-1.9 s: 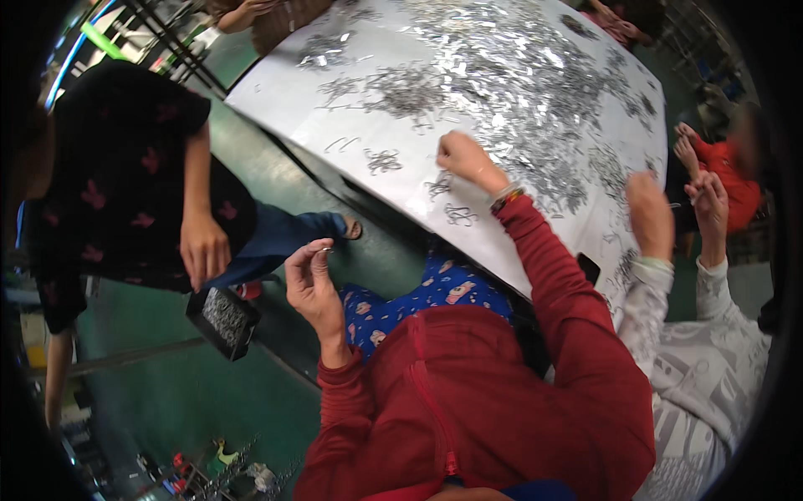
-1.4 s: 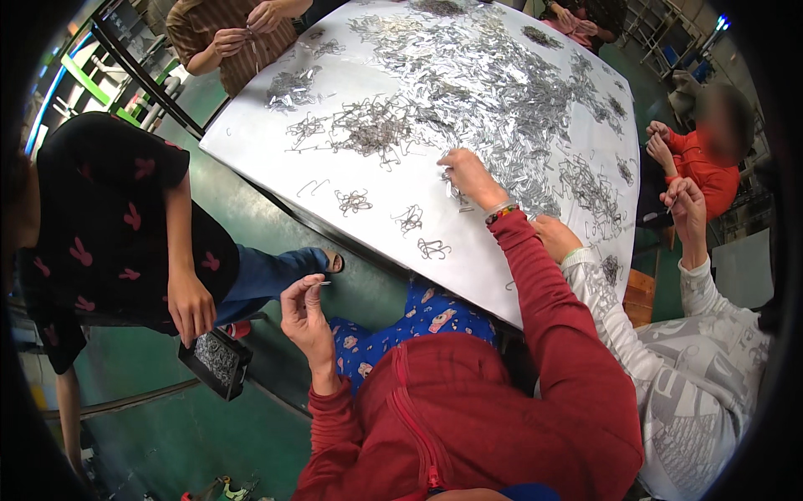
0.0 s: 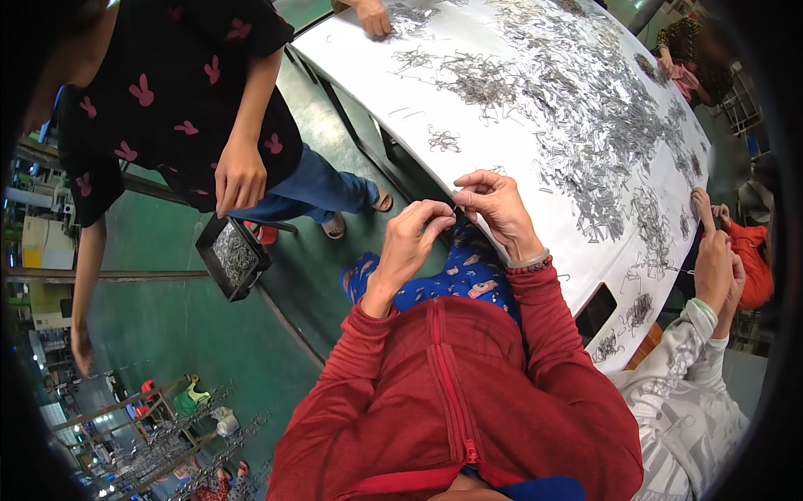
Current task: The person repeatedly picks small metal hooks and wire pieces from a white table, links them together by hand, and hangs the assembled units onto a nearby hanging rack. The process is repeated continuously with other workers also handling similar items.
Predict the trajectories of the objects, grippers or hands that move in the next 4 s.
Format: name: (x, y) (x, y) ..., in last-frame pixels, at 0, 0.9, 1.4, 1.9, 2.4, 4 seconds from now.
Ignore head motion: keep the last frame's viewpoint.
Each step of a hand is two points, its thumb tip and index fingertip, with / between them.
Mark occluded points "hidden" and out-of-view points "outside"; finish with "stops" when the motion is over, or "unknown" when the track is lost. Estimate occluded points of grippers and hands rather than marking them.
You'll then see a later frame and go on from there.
chain of linked metal hooks and clips: (455, 210) (470, 200) (504, 184) (489, 180) (442, 193) (465, 223)
left hand: (449, 219)/(447, 213) (456, 138)/(452, 142) (472, 117)/(473, 113) (482, 185)/(483, 176) (437, 190)/(436, 184) (473, 121)/(474, 118)
right hand: (457, 196)/(456, 185) (473, 203)/(475, 193) (507, 189)/(508, 176) (493, 190)/(492, 177) (543, 186)/(541, 176) (468, 224)/(463, 212)

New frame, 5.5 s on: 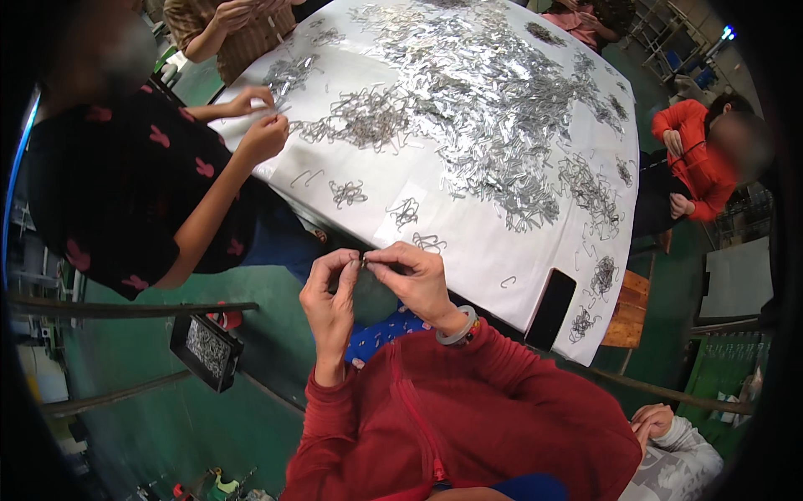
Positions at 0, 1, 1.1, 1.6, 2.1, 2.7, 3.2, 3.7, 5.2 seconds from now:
chain of linked metal hooks and clips: (363, 262) (358, 279) (362, 276) (368, 271) (361, 274) (370, 281) (369, 274) (371, 282) (340, 300)
left hand: (353, 262)/(351, 258) (345, 270)/(345, 267) (350, 274)/(351, 271) (357, 277)/(357, 275) (331, 240)/(326, 229) (378, 141)/(380, 137) (359, 221)/(358, 217) (359, 277)/(359, 275) (328, 292)/(327, 288)
right hand: (372, 269)/(367, 256) (453, 198)/(444, 189) (436, 204)/(425, 193) (373, 268)/(362, 251) (370, 278)/(360, 264) (375, 290)/(365, 276) (374, 279)/(364, 265) (377, 286)/(367, 270) (472, 159)/(471, 156)

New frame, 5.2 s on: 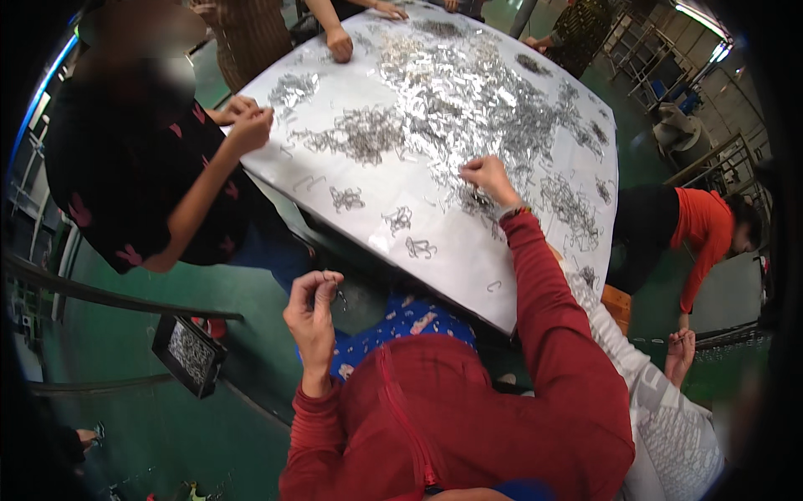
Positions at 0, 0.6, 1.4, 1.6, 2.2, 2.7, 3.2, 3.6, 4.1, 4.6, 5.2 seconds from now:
chain of linked metal hooks and clips: (340, 289) (344, 283) (361, 272) (365, 273) (368, 281) (378, 284) (372, 282) (379, 254) (362, 265) (365, 262) (367, 258)
left hand: (328, 281)/(328, 277) (333, 276)/(332, 273) (353, 279)/(354, 277) (359, 280)/(359, 278) (330, 243)/(328, 236) (361, 165)/(360, 161) (347, 164)/(344, 164) (367, 262)/(364, 258) (358, 265)/(354, 262) (353, 264)/(354, 260) (365, 269)/(362, 263)
right hand: (461, 176)/(461, 173) (467, 181)/(469, 184) (369, 262)/(360, 254) (373, 268)/(363, 257) (373, 284)/(368, 274) (381, 290)/(377, 280) (378, 280)/(373, 272) (381, 254)/(376, 246) (372, 265)/(365, 255) (429, 201)/(427, 197) (374, 254)/(365, 237)

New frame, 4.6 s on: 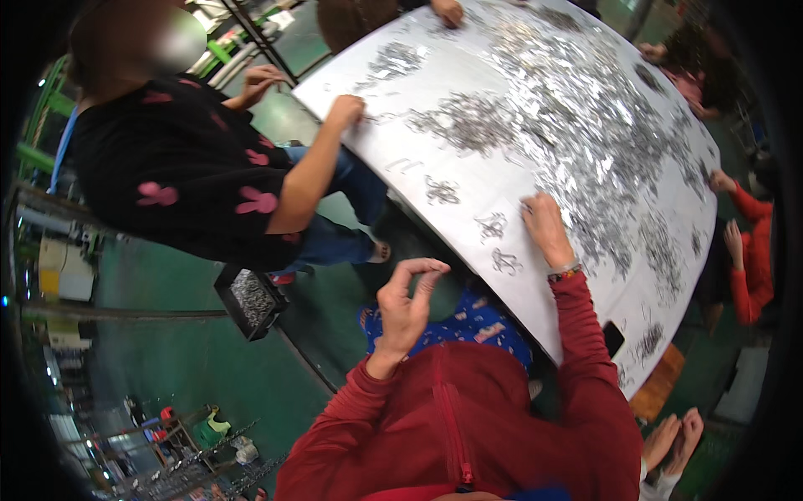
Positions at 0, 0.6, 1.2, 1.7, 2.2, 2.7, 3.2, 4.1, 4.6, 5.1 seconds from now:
chain of linked metal hooks and clips: (445, 272) (448, 270) (439, 284) (442, 292) (444, 273) (436, 278) (438, 269) (439, 280) (449, 287) (447, 271)
left hand: (432, 272)/(434, 267) (443, 279)/(442, 272) (433, 201)/(433, 193) (459, 168)/(457, 167) (439, 278)/(436, 273) (424, 272)/(425, 270) (428, 274)/(430, 270) (439, 147)/(434, 148) (443, 181)/(442, 177) (443, 275)/(440, 269)
right hand: (526, 211)/(525, 206) (456, 268)/(451, 248) (446, 286)/(442, 276) (447, 295)/(443, 285) (450, 284)/(447, 271) (536, 223)/(538, 220) (479, 244)/(475, 234) (444, 290)/(438, 282) (454, 286)/(450, 277) (451, 283)/(447, 269)

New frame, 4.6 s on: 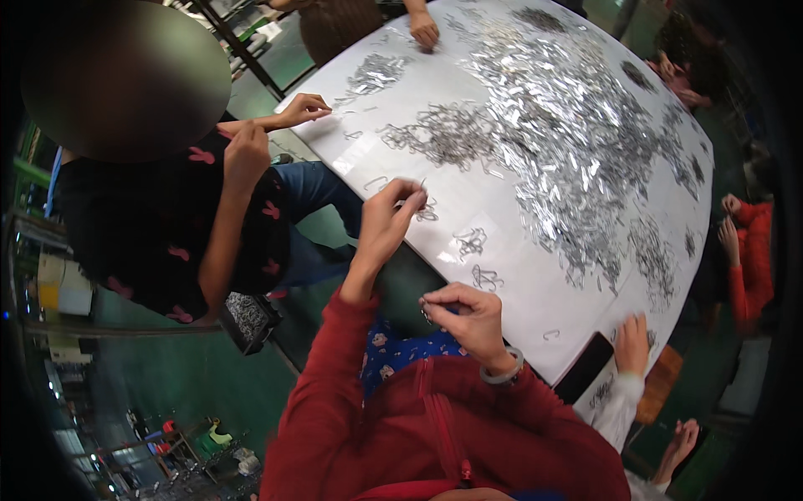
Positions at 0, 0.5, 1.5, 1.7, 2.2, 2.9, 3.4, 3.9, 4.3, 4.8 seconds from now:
chain of linked metal hooks and clips: (424, 308) (419, 294) (401, 305) (401, 310) (406, 302) (413, 310) (420, 319) (414, 320) (415, 309) (416, 296)
left hand: (417, 200)/(417, 195) (415, 298)/(411, 292) (386, 299)/(387, 298) (386, 303)/(385, 300) (402, 301)/(401, 296) (405, 176)/(405, 172) (413, 136)/(413, 137) (409, 149)/(407, 147) (400, 280)/(400, 274) (404, 297)/(402, 293)
right hand: (429, 307)/(424, 299) (424, 305)/(419, 292) (524, 232)/(525, 230) (514, 222)/(517, 217) (412, 297)/(407, 284) (420, 316)/(413, 307) (425, 323)/(419, 314) (422, 323)/(414, 315) (419, 310)/(414, 299) (438, 293)/(432, 278)

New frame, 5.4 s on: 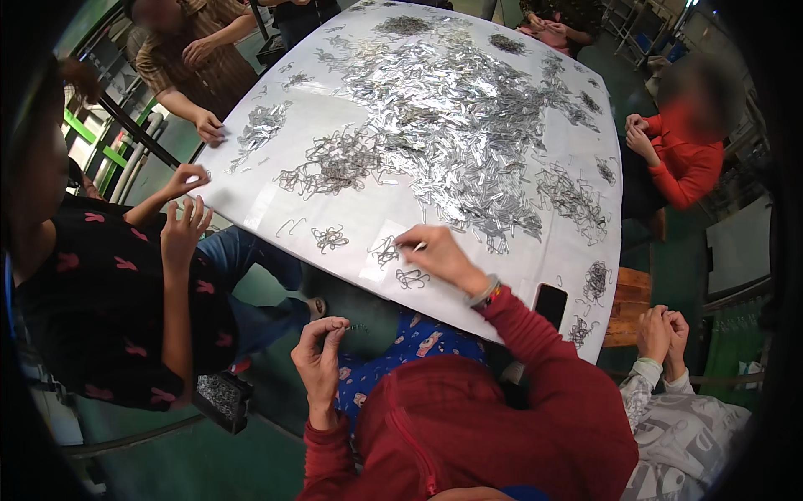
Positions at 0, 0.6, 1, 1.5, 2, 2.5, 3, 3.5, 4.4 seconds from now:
chain of linked metal hooks and clips: (349, 327) (356, 309) (353, 314) (358, 326) (354, 314) (352, 323) (352, 326) (350, 306) (347, 317)
left hand: (338, 327)/(336, 325) (356, 322)/(354, 318) (344, 315)/(327, 296) (308, 192)/(307, 192) (333, 296)/(333, 291) (350, 324)/(344, 320) (345, 321)/(345, 318) (341, 309)/(339, 303) (290, 198)/(290, 193)
right hand: (412, 249)/(405, 240) (360, 308)/(351, 296) (360, 318)/(351, 306) (361, 331)/(353, 322) (361, 314)/(355, 304) (360, 324)/(350, 315) (421, 204)/(422, 195) (379, 258)/(369, 245) (352, 319)/(342, 312)

